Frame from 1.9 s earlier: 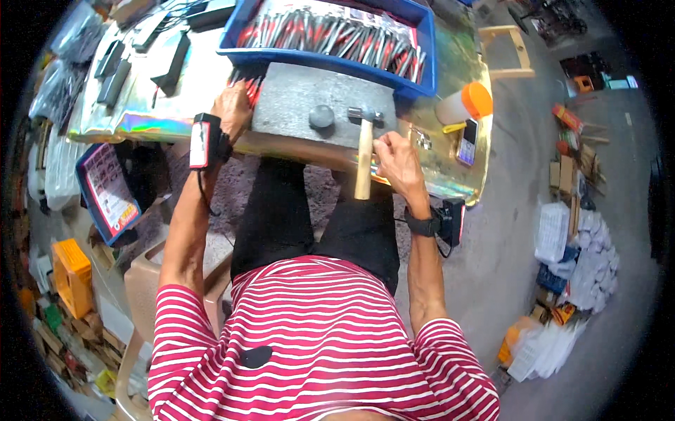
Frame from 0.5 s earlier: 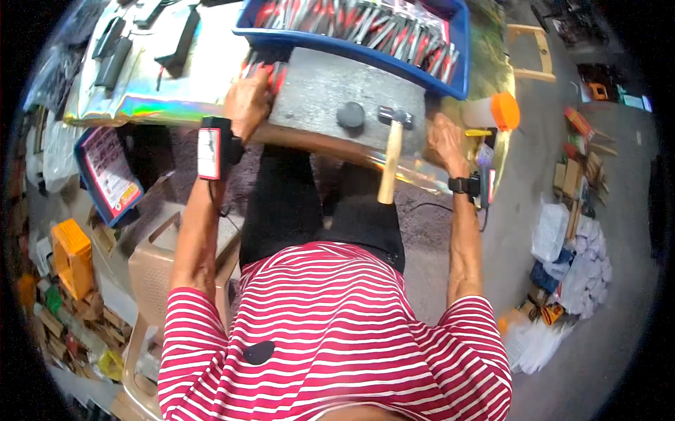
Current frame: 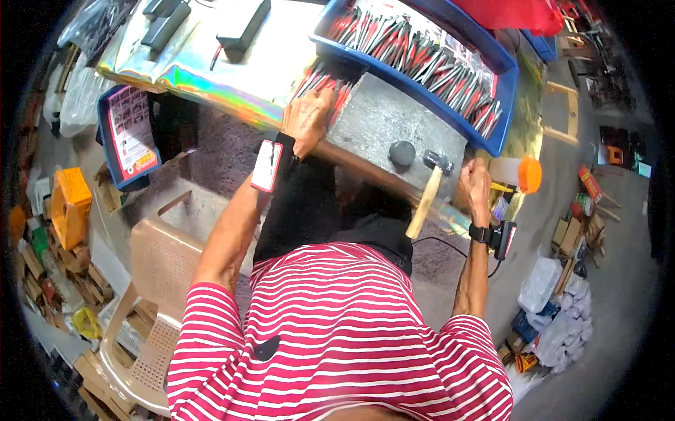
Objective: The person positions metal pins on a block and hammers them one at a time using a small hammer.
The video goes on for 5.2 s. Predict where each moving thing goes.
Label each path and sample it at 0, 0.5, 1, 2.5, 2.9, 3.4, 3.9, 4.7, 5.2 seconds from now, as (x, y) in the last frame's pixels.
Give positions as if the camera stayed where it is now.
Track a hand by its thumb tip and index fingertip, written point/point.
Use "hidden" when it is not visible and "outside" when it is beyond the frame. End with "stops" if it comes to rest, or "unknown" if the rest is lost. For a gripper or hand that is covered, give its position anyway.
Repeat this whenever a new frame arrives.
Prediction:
red and gray metal strip: hidden hidden hidden (404, 132) (404, 131) (403, 127) (392, 124) stops
left hand: (316, 112)/(325, 101) (326, 100)/(320, 94) (317, 97)/(311, 92) (392, 121)/(404, 119) (395, 120)/(402, 117) (402, 124)/(408, 121) (409, 150)/(409, 143) (400, 140)/(400, 137) (400, 142)/(399, 139)
right hand: (465, 167)/(471, 170) (473, 166)/(471, 167) (451, 166)/(448, 159) (441, 173)/(438, 160) (438, 172)/(438, 162) (425, 166)/(432, 164) (414, 162)/(420, 159) (437, 191)/(434, 192) (416, 199)/(410, 205)

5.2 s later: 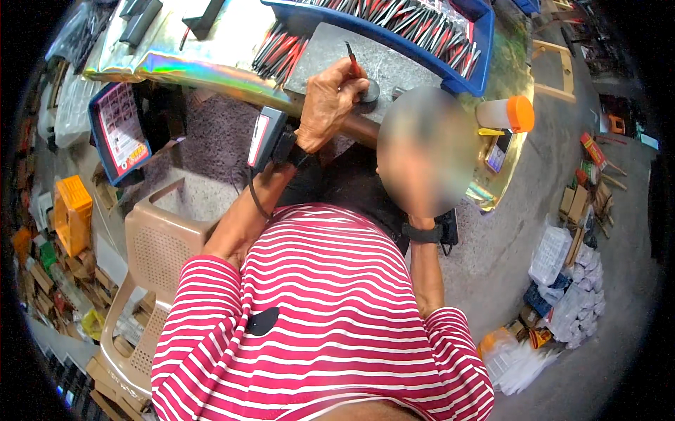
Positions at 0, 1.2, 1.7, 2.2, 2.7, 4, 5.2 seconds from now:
small hammer with wooden handle: hidden (449, 112) (446, 108) (474, 109) (468, 109) (394, 100) (394, 100)
red and gray metal strip: (356, 67) (379, 87) (383, 87) (385, 87) (384, 88) hidden hidden
left hand: (364, 83)/(362, 80) (373, 99)/(373, 89) (376, 99)/(375, 89) (378, 97)/(376, 89) (380, 103)/(377, 91) outside (281, 72)/(277, 64)
right hand: (393, 143)/(389, 154) (447, 139)/(442, 144) (458, 142)/(465, 135) (478, 146)/(477, 139) (457, 137)/(459, 137) (421, 114)/(428, 131) (466, 139)/(472, 143)

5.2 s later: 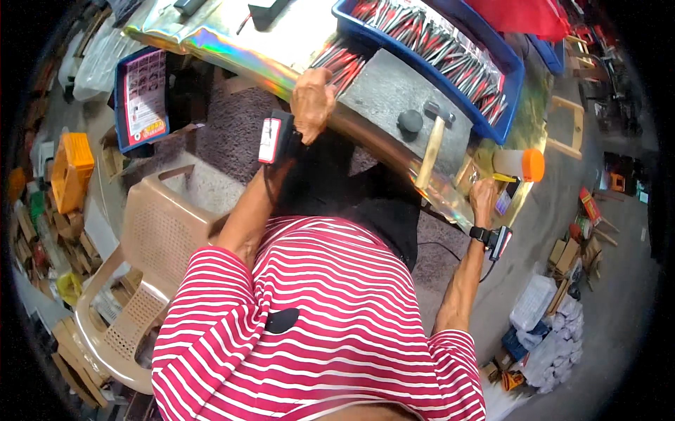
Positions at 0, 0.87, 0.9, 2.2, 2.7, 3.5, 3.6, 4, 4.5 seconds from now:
red and gray metal strip: hidden (344, 68) (346, 67) (403, 104) (404, 108) (402, 97) (399, 96) (400, 92) (405, 97)
left hand: (330, 84)/(328, 76) (329, 78)/(334, 67) (331, 77)/(336, 67) (414, 112)/(421, 113) (412, 113)/(419, 116) (420, 122)/(422, 118) (417, 121)/(418, 118) (414, 111)/(415, 110) (410, 114)/(410, 109)
right hand: (477, 181)/(481, 185) (479, 181)/(475, 187) (478, 181)/(475, 187) (444, 141)/(440, 128) (438, 140)/(439, 126) (422, 141)/(427, 130) (420, 138)/(426, 128) (428, 141)/(433, 127) (444, 176)/(444, 169)

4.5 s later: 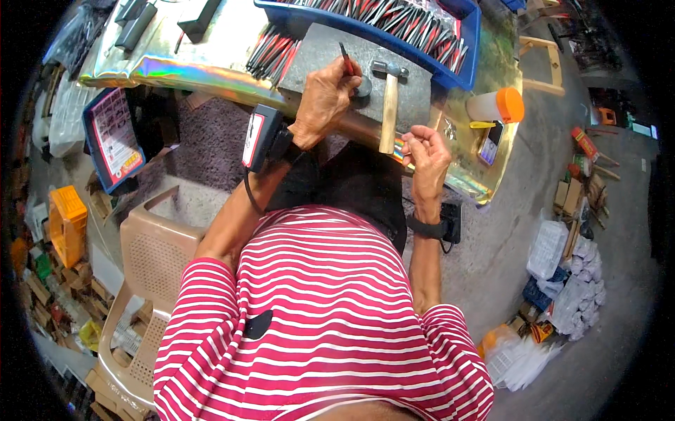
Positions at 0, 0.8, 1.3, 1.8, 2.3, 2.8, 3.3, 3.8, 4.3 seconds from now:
small hammer with wooden handle: (390, 103) (390, 103) (390, 103) (390, 103) (390, 103) (390, 103) (390, 102) (409, 93) (427, 104)
red and gray metal strip: (348, 64) (347, 63) (350, 63) (349, 63) (350, 63) (356, 66) (371, 77) (380, 83) (380, 81)
left hand: (358, 80)/(356, 75) (359, 77)/(356, 73) (360, 79)/(357, 75) (358, 78)/(356, 71) (360, 79)/(357, 75) (360, 79)/(359, 74) (367, 91)/(366, 84) stops
right hand: (412, 136)/(413, 129) (409, 136)/(407, 130) (410, 136)/(407, 129) (409, 135)/(407, 129) (409, 135)/(407, 130) (410, 135)/(407, 129) (382, 130)/(395, 130) (416, 114)/(409, 126) (454, 148)/(464, 136)

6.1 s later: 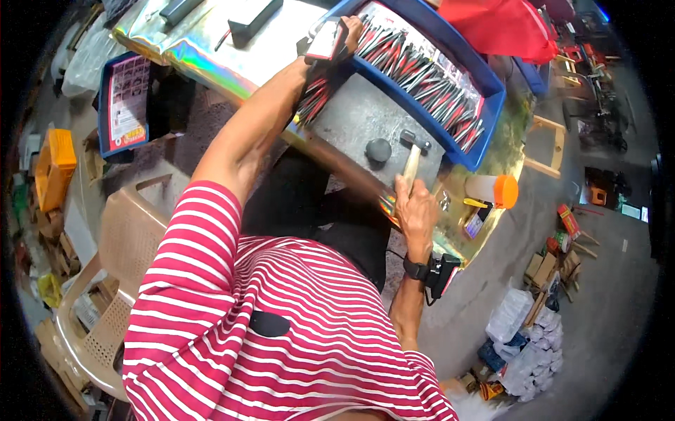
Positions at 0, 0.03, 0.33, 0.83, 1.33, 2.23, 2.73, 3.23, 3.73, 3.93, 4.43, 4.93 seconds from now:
red and gray metal strip: hidden hidden hidden hidden hidden (310, 69) (310, 71) (321, 85) (326, 88) (328, 87) (322, 92) (376, 110)
left hand: (353, 32)/(350, 32) (352, 32)/(348, 33) (317, 46)/(322, 41) (309, 99)/(314, 87) (305, 84)/(307, 81) (307, 87)/(308, 79) (312, 81)/(313, 79) (328, 94)/(327, 92) (331, 101)/(333, 91) (334, 102)/(335, 92) (334, 106)/(334, 95) (388, 134)/(390, 121)
right hand: (399, 178)/(411, 193) (399, 177)/(412, 193) (402, 175)/(413, 192) (412, 186)/(417, 197) (441, 212)/(438, 217) (448, 206)/(450, 206) (451, 207)/(449, 208) (452, 207)/(451, 210) (451, 203)/(453, 203) (450, 203)/(453, 203) (453, 202)/(450, 205) (466, 199)/(467, 192)

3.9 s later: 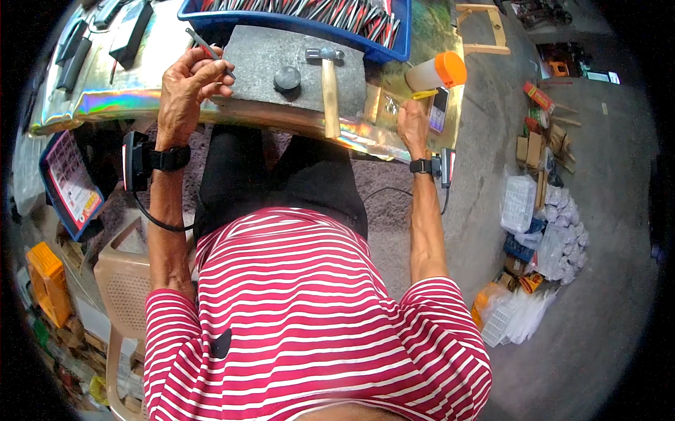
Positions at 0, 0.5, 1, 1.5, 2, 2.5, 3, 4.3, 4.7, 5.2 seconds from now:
red and gray metal strip: (210, 52) (204, 58) (258, 43) (272, 64) (270, 65) (262, 57) (262, 52) (278, 56) stops
left hand: (220, 61)/(221, 53) (219, 63)/(219, 55) (277, 57)/(280, 46) (280, 61)/(290, 65) (280, 64)/(288, 65) (292, 68)/(294, 64) (284, 63)/(285, 60) (290, 69)/(283, 67) stops
right hand: (402, 109)/(406, 108) (405, 107)/(404, 111) (408, 91)/(407, 83) (323, 84)/(320, 74) (319, 83)/(319, 73) (309, 84)/(312, 77) (315, 87)/(317, 74) (341, 113)/(341, 122) (330, 119)/(340, 123) (331, 119)/(339, 124)

